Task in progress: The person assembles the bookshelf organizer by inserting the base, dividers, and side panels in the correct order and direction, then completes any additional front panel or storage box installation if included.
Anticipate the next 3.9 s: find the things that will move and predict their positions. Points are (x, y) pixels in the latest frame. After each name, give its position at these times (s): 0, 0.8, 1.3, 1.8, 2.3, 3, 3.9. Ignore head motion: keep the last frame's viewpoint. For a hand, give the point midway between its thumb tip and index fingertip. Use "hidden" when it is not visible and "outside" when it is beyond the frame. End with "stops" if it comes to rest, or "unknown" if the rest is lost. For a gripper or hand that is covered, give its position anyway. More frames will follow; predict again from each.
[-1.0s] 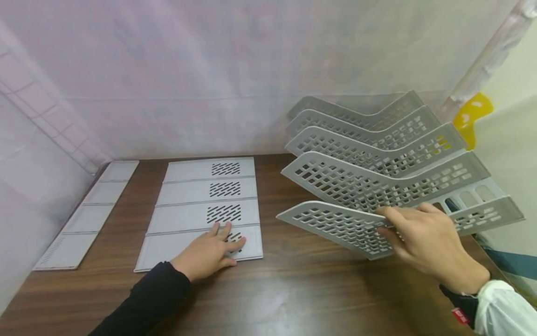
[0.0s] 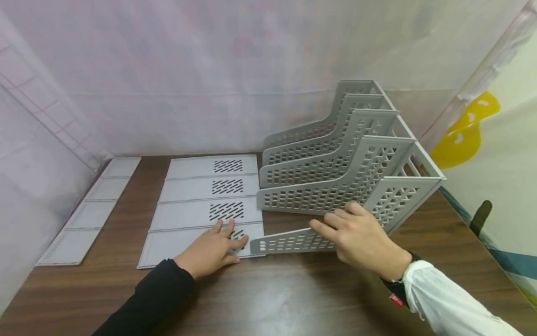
left hand: (243, 248) (243, 249) (243, 249) (244, 249) (250, 211) (256, 198) (253, 207)

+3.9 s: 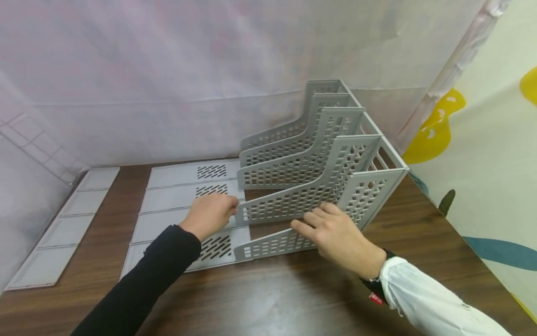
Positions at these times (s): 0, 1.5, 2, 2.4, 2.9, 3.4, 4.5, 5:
left hand: (236, 211) (243, 178) (242, 183) (241, 184) (241, 185) (204, 182) (168, 199) (169, 200)
right hand: (304, 223) (304, 223) (304, 222) (303, 223) (306, 225) (422, 142) (370, 144) (368, 141)

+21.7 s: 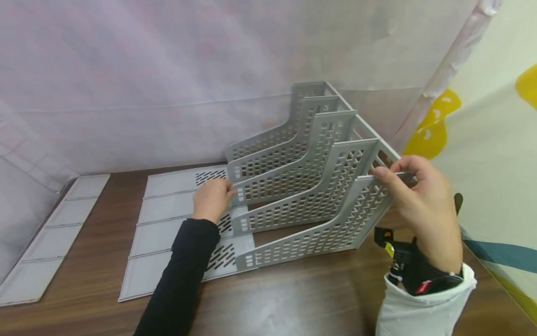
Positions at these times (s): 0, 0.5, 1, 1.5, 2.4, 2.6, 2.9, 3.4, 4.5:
left hand: (233, 194) (231, 196) (232, 197) (235, 193) (231, 165) (233, 166) (233, 169) (233, 167) (228, 149)
right hand: (377, 172) (381, 175) (385, 169) (377, 163) (358, 175) (359, 180) (360, 182) stops

